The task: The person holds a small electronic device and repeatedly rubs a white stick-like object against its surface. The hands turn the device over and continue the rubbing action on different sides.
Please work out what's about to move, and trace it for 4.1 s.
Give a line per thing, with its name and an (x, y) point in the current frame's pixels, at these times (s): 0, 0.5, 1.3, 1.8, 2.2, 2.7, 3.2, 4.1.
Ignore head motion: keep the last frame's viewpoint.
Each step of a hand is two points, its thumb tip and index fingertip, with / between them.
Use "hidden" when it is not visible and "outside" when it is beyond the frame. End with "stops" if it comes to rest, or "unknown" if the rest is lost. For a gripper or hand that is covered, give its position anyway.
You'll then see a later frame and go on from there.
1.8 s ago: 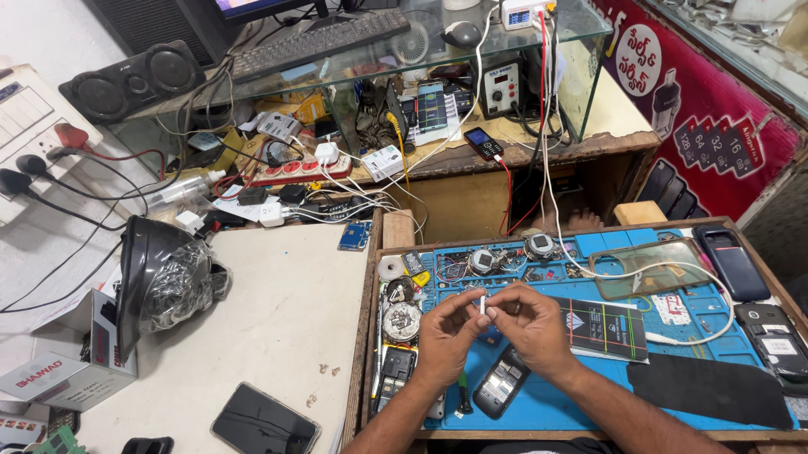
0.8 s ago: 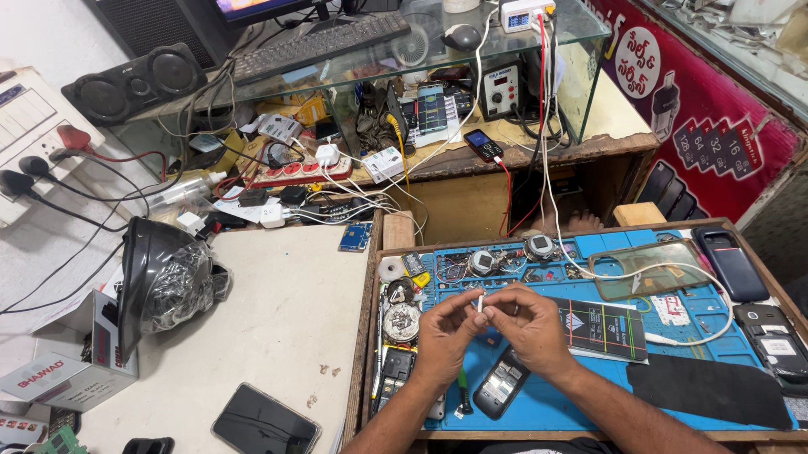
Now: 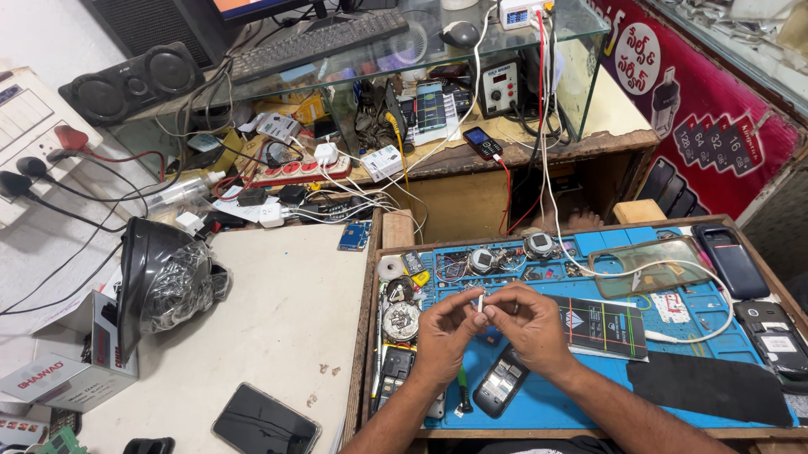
small white-edged phone part: (481, 304) (482, 303) (480, 313) (476, 315) stops

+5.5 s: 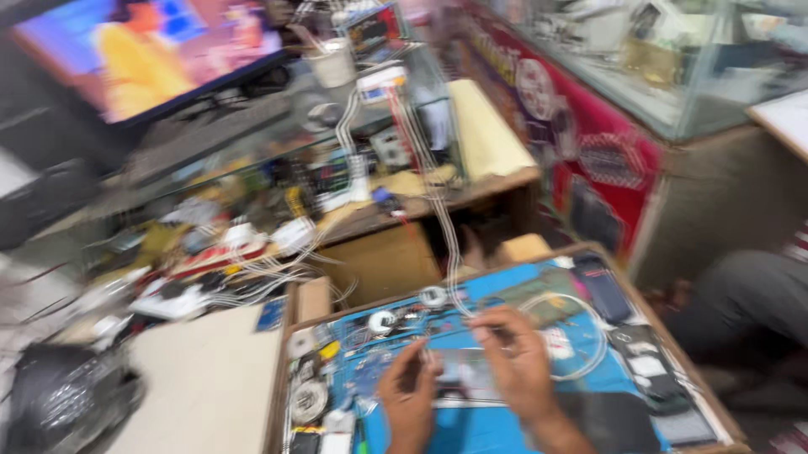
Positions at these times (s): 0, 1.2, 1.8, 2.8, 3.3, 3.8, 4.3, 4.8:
small white-edged phone part: (425, 356) (462, 420) (464, 421) (469, 423) stops
left hand: (434, 366)/(426, 343) (473, 436)/(464, 401) (476, 440)/(465, 403) (477, 439)/(468, 404) stops
right hand: (478, 334)/(475, 328) (490, 405)/(487, 395) (484, 420)/(481, 412) (485, 431)/(481, 423) (486, 427)/(483, 419) stops

